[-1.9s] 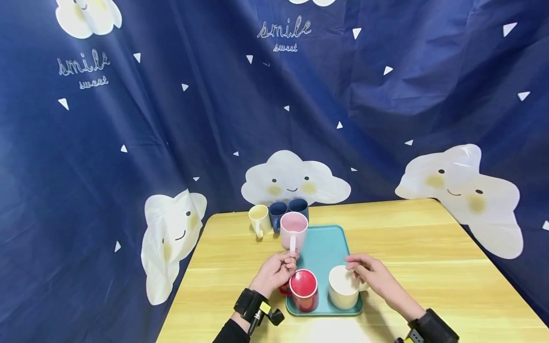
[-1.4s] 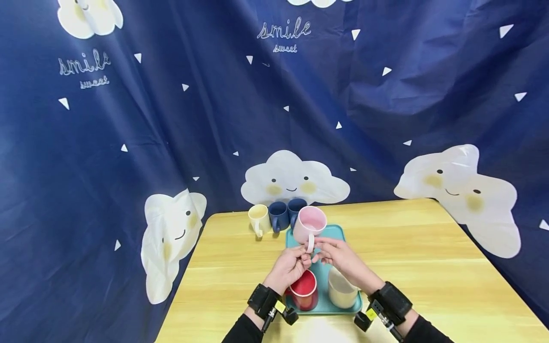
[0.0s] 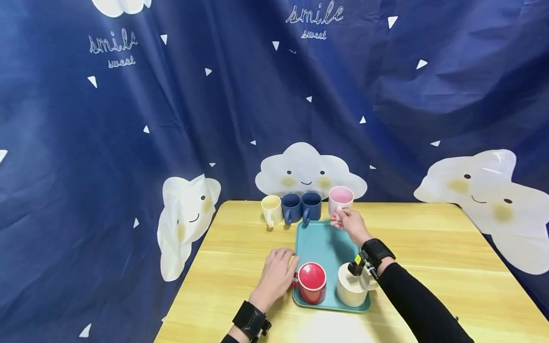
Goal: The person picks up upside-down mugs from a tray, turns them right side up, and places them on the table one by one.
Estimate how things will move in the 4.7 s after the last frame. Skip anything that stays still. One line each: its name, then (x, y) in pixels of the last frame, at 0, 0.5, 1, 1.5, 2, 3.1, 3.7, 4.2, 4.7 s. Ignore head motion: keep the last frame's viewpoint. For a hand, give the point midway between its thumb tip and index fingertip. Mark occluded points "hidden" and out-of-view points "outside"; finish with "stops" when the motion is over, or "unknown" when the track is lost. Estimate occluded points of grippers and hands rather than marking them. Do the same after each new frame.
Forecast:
large cream mug: (352, 286) (352, 286) (352, 286) (352, 286) (352, 286) (353, 284) (365, 265) (375, 245) (363, 245)
left hand: (298, 257) (293, 258) (287, 259) (295, 264) (304, 260) (305, 263) (309, 259) (310, 260) (364, 271)
right hand: (337, 213) (332, 213) (327, 214) (335, 220) (374, 262) (371, 285) (383, 278) (383, 271) (372, 270)

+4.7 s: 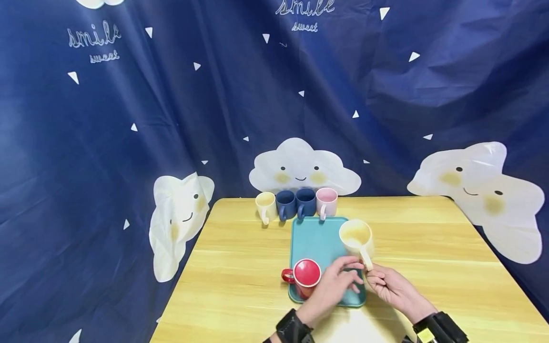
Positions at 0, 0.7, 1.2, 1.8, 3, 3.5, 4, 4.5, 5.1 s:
large cream mug: (357, 240) (356, 237) (366, 232) (355, 207) (349, 202) stops
left hand: (358, 267) (367, 255) (370, 251) (360, 225) (349, 214) (348, 212) (347, 215) (289, 266) (294, 276)
right hand: (366, 265) (364, 262) (364, 260) (370, 271) (399, 292) (397, 291) (379, 284) (369, 282) (365, 279)

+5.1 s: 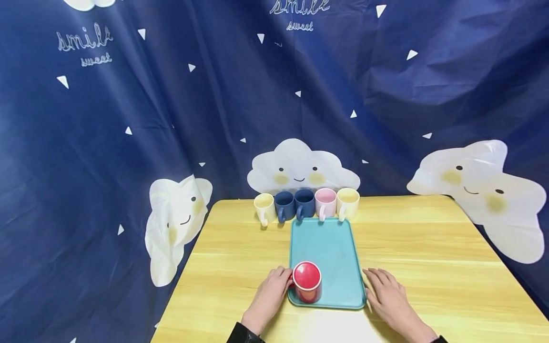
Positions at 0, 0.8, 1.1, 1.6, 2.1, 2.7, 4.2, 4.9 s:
red mug with white interior: (307, 282) (308, 279) (314, 272) (307, 241) (287, 237) (292, 239) (328, 245) (344, 238)
left hand: (294, 279) (295, 282) (298, 272) (299, 258) (295, 259) (301, 259) (333, 268) (312, 268)
right hand: (366, 281) (362, 280) (362, 278) (364, 278) (358, 279) (353, 282) (327, 271) (343, 264)

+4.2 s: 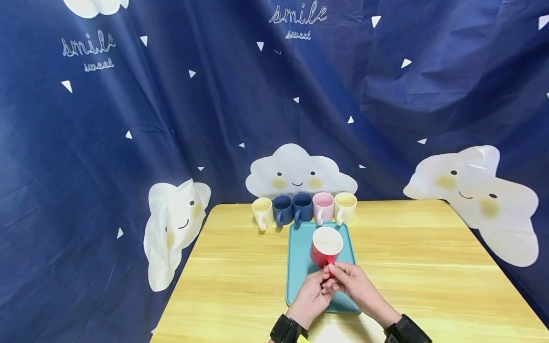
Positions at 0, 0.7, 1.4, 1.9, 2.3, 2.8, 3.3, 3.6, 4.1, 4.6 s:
red mug with white interior: (326, 247) (340, 240) (368, 225) (376, 217) (376, 217) (372, 217) (371, 214) stops
left hand: (331, 271) (310, 271) (288, 283) (287, 285) (287, 284) (288, 284) (288, 281) stops
right hand: (325, 273) (341, 266) (364, 245) (371, 231) (371, 229) (368, 229) (364, 225) (363, 223) (362, 219) (365, 228)

